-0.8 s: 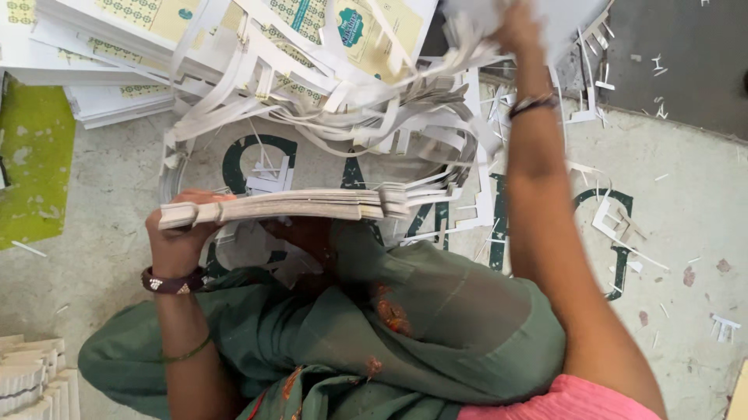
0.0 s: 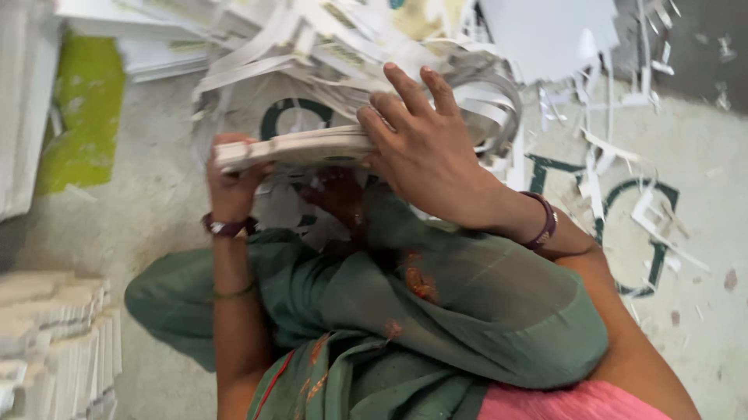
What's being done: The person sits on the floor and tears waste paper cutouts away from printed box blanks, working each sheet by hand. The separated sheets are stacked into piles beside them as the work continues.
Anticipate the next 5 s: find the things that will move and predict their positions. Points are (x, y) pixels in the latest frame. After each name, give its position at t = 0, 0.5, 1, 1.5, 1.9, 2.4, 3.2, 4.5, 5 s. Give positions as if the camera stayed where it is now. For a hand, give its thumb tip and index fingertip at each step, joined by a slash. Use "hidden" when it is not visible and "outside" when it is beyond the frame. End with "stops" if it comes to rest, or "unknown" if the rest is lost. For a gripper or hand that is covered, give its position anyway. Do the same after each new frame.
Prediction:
stack of yellow printed box blanks: (316, 145) (349, 126) (393, 97) (390, 122) (352, 130) (373, 109) (384, 109) (386, 106) (383, 81)
bunch of wide white paper edge strips: hidden hidden (200, 76) (226, 97) (243, 96) (191, 119) (188, 102) hidden hidden
bunch of long curled white paper strips: hidden hidden hidden hidden hidden hidden (300, 86) (248, 119) (232, 94)
left hand: (270, 162)/(247, 148) (280, 140)/(260, 122) (294, 116)/(281, 95) (312, 144)/(295, 122) (274, 114)/(268, 104) (195, 111)/(220, 118) (285, 114)/(307, 115) (284, 149)/(312, 148) (259, 125)/(279, 111)
right hand: (368, 157)/(358, 105) (375, 103)/(382, 85) (491, 87)/(495, 69) (432, 132)/(468, 33) (349, 125)/(366, 110) (407, 76)/(433, 78) (436, 48)/(437, 36) (425, 45)/(430, 38) (438, 6)/(445, 17)

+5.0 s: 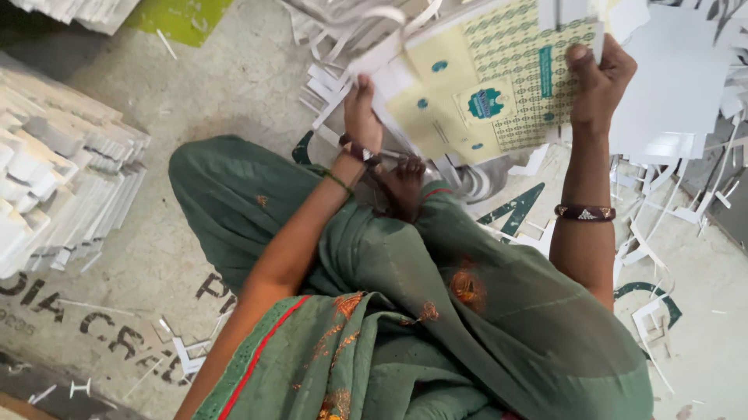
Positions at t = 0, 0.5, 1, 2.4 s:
stack of yellow printed box blanks: (491, 87) (492, 79) (511, 97) (524, 130)
bunch of long curled white paper strips: (351, 29) (337, 18) (386, 11) (425, 79)
left hand: (360, 70)/(379, 67) (376, 24)/(391, 55) (386, 61)/(400, 52) (420, 121)/(416, 94)
right hand: (579, 46)/(575, 60) (599, 75)/(589, 70) (610, 104)/(599, 90) (491, 124)/(509, 118)

